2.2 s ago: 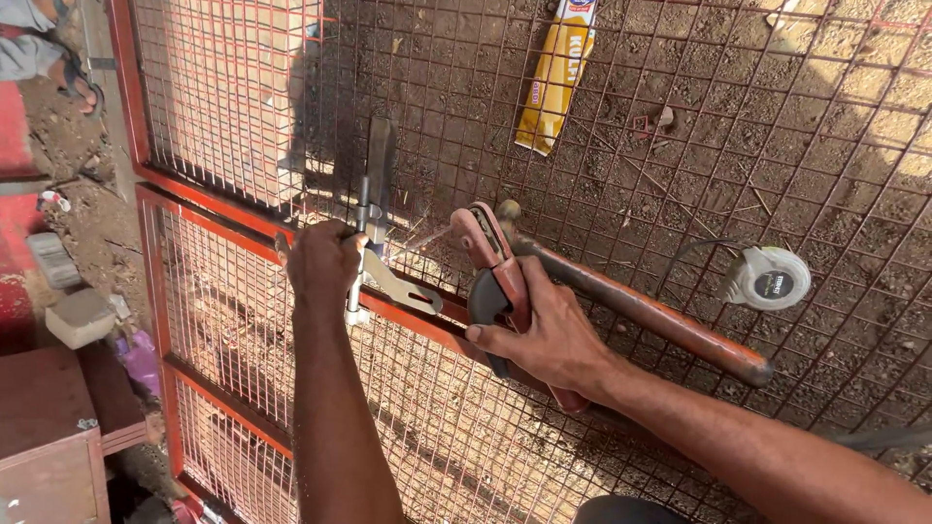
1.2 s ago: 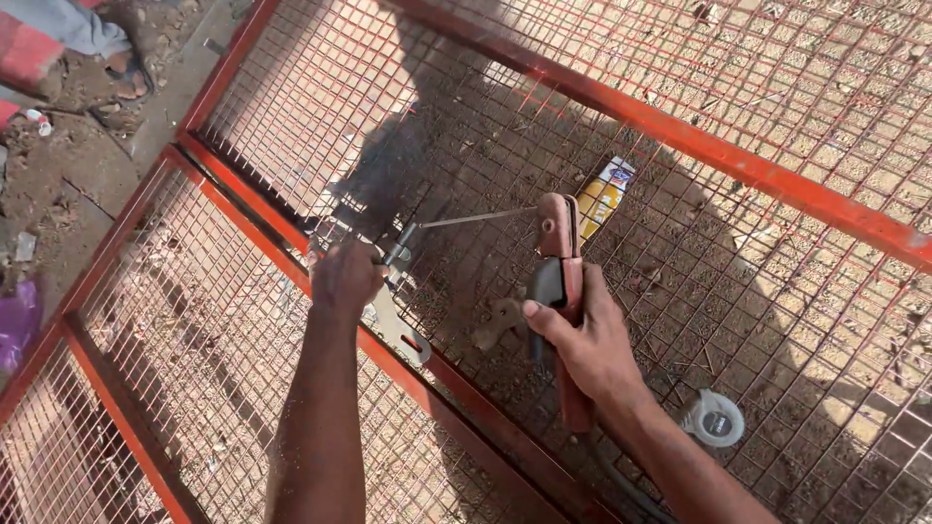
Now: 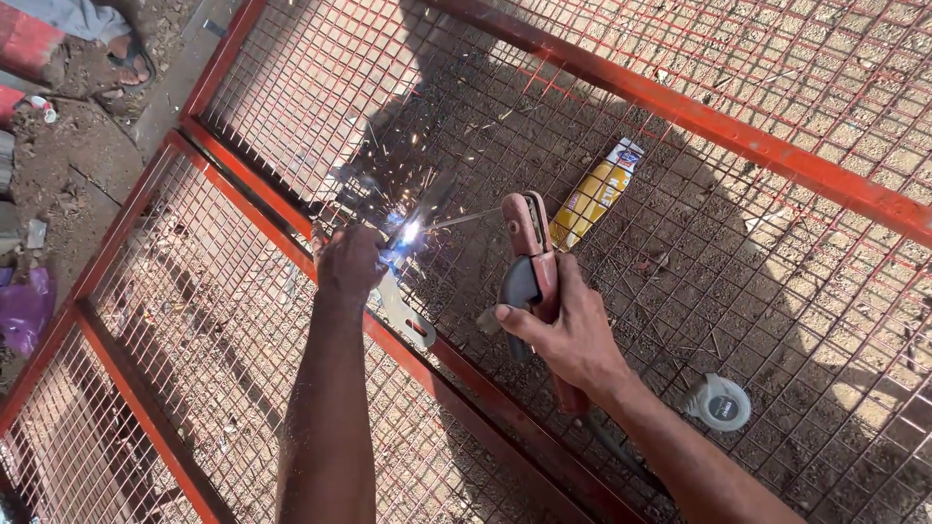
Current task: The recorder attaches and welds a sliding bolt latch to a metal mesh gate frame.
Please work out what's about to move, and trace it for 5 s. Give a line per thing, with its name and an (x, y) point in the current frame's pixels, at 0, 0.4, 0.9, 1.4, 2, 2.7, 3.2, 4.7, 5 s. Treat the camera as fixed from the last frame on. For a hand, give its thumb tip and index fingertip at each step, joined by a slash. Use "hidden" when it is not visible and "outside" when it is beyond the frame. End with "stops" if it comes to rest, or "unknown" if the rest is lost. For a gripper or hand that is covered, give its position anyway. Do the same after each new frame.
red welding electrode holder with rod: (542, 288) (561, 292) (547, 289) (551, 287) (594, 265) (576, 265) (576, 266) (594, 270) (586, 279)
steel sliding bolt latch: (393, 262) (393, 258) (395, 254) (401, 257) (406, 248) stops
right hand: (508, 316)/(538, 280) (527, 317)/(556, 277) (512, 318)/(545, 272) (515, 312)/(546, 280) (560, 272)/(585, 261) (540, 273)/(573, 252) (539, 275)/(576, 256) (557, 279)/(589, 259) (550, 290)/(577, 269)

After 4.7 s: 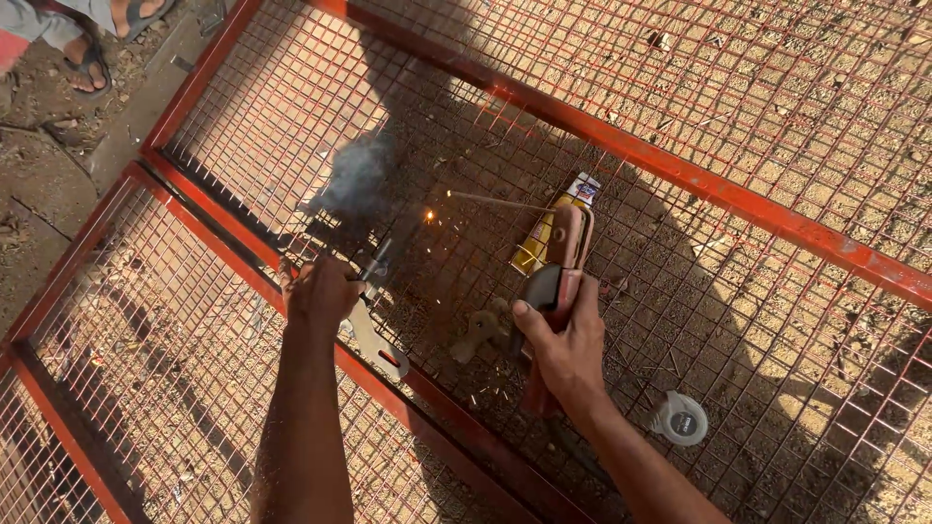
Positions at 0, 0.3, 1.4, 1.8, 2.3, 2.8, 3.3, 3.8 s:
red welding electrode holder with rod: (558, 294) (550, 303) (512, 330) (510, 329) (522, 331) (512, 326) (511, 328) (517, 352)
right hand: (522, 303)/(553, 283) (516, 314)/(541, 293) (475, 345)/(505, 317) (473, 345)/(505, 321) (487, 343)/(519, 310) (477, 344)/(506, 313) (477, 344)/(510, 319) (492, 361)/(510, 353)

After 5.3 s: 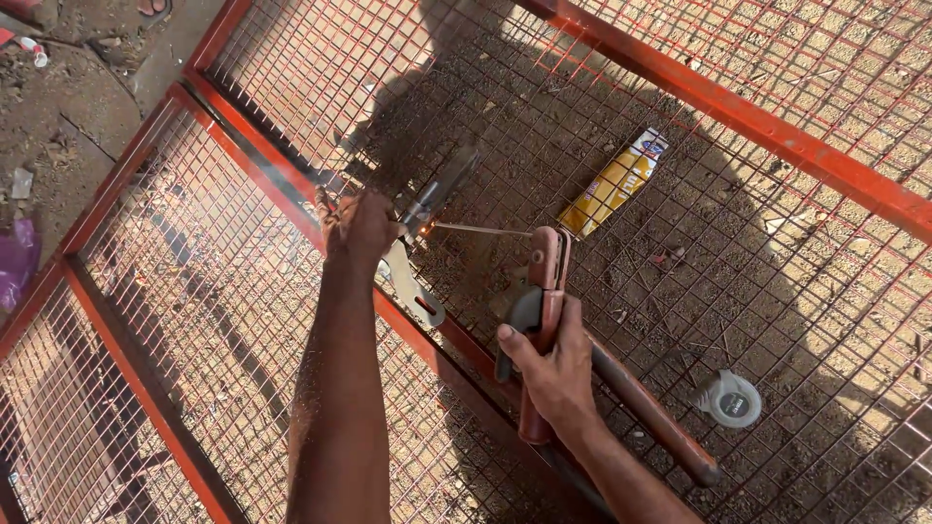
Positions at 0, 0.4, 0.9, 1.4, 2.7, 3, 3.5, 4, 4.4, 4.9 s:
red welding electrode holder with rod: (543, 317) (535, 317) (532, 316) (567, 331) (518, 331) (541, 336) (531, 335) (524, 330) (634, 366) (829, 488)
left hand: (401, 231)/(388, 231) (406, 232)/(396, 231) (398, 211)/(399, 224) (404, 231)/(391, 222) (411, 235)/(394, 228) stops
right hand: (505, 328)/(535, 308) (497, 330)/(527, 307) (496, 328)/(528, 306) (541, 336)/(559, 320) (480, 348)/(511, 321) (501, 351)/(528, 333) (496, 351)/(523, 320) (488, 345)/(516, 318) (610, 366)/(630, 349) (861, 486)/(829, 440)

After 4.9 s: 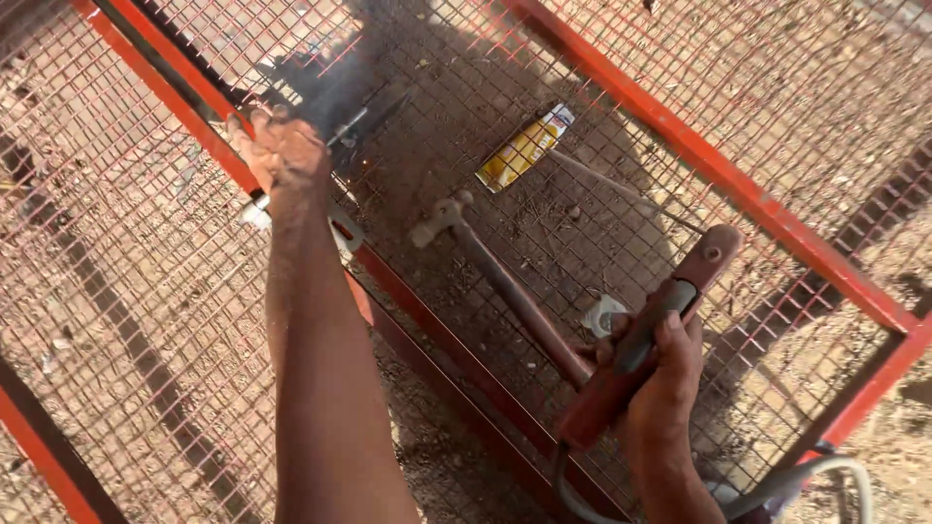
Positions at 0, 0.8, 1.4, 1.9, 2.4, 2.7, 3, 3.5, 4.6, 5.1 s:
red welding electrode holder with rod: (652, 332) (611, 323) (874, 189) hidden hidden hidden hidden hidden hidden hidden
steel sliding bolt latch: (329, 153) (279, 238) (279, 238) (279, 238) (279, 238) (279, 238) (297, 199) (295, 197) (332, 208) (329, 219)
left hand: (324, 160)/(300, 142) (397, 373)/(378, 354) (384, 409)/(372, 391) (341, 367)/(332, 359) (339, 297)/(323, 300) (343, 298)/(323, 295) (338, 293)/(314, 288) (341, 291)/(315, 286) stops
right hand: (671, 319)/(656, 303) (633, 294)/(612, 268) (928, 267)/(917, 245) unknown

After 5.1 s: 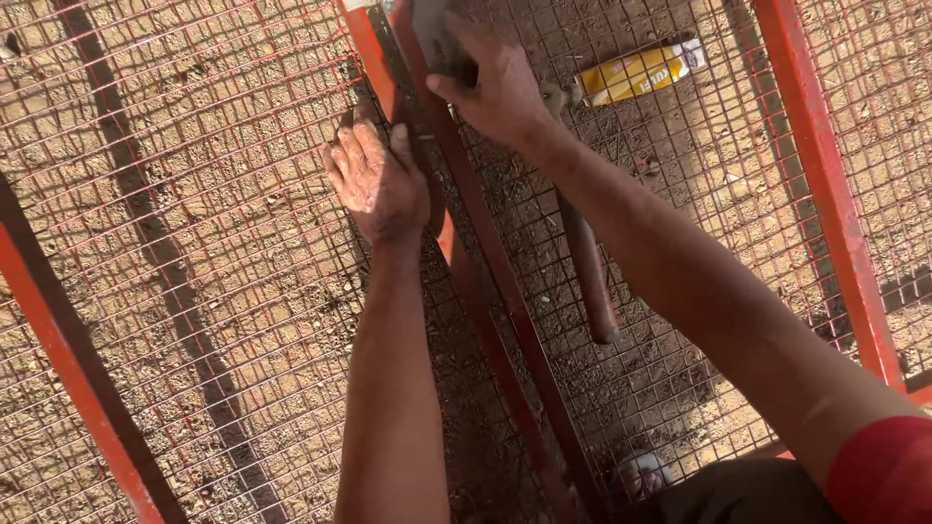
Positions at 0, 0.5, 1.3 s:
steel sliding bolt latch: (433, 15) outside outside
left hand: (398, 128)/(356, 110) (341, 12)/outside (370, 27)/outside

